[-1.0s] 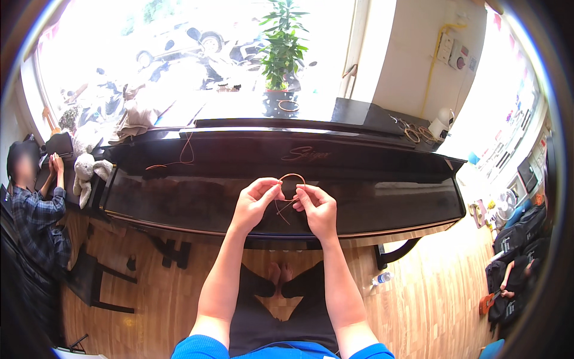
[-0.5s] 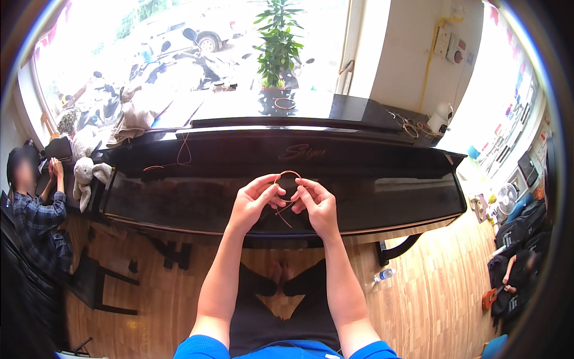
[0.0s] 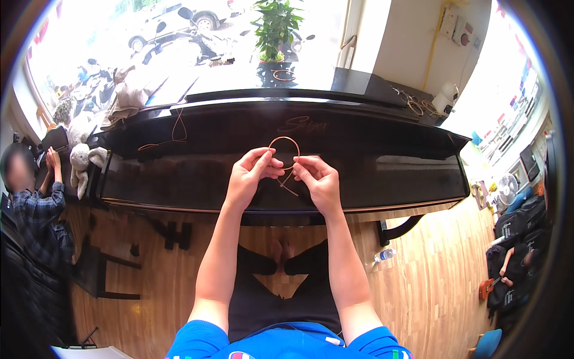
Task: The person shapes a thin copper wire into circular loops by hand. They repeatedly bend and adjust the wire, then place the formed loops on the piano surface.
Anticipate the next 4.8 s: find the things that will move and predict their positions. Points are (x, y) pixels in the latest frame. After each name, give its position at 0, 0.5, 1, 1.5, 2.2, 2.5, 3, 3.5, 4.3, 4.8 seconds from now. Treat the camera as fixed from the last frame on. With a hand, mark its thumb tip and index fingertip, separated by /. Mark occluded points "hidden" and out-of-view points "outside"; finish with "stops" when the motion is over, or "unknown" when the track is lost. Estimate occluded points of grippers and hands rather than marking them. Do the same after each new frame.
thin coiled copper wire: (284, 155) (293, 160) (292, 160) (295, 160) (293, 158) (290, 161) (281, 157) (288, 164) (294, 164) (293, 164)
left hand: (266, 155)/(274, 152) (276, 161)/(281, 158) (279, 164)/(284, 161) (281, 164)/(285, 163) (274, 160)/(281, 163) (271, 160)/(279, 161) (262, 154)/(272, 153) (274, 160)/(280, 157) (282, 166)/(288, 161) (278, 166)/(282, 153)
right hand: (299, 165)/(296, 157) (302, 162)/(301, 160) (305, 159)/(304, 158) (309, 157)/(305, 158) (304, 163)/(302, 159) (309, 162)/(304, 162) (298, 165)/(292, 161) (289, 178)/(293, 156) (304, 169)/(298, 166) (306, 163)/(301, 156)

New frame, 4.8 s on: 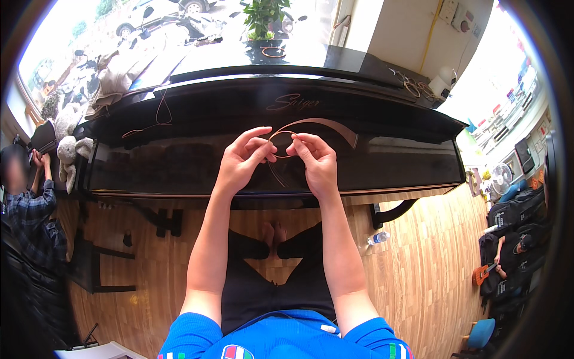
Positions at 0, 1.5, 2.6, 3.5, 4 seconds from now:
thin coiled copper wire: (284, 144) (291, 147) (283, 150) (292, 150) (289, 160)
left hand: (268, 146)/(272, 132) (265, 146)/(269, 141) (271, 150)/(269, 130) (267, 146)/(273, 140) (278, 159)/(283, 143)
right hand: (298, 142)/(293, 135) (303, 141)/(295, 138) (289, 150)/(283, 145) (320, 132)/(302, 128) (295, 145)/(288, 136)

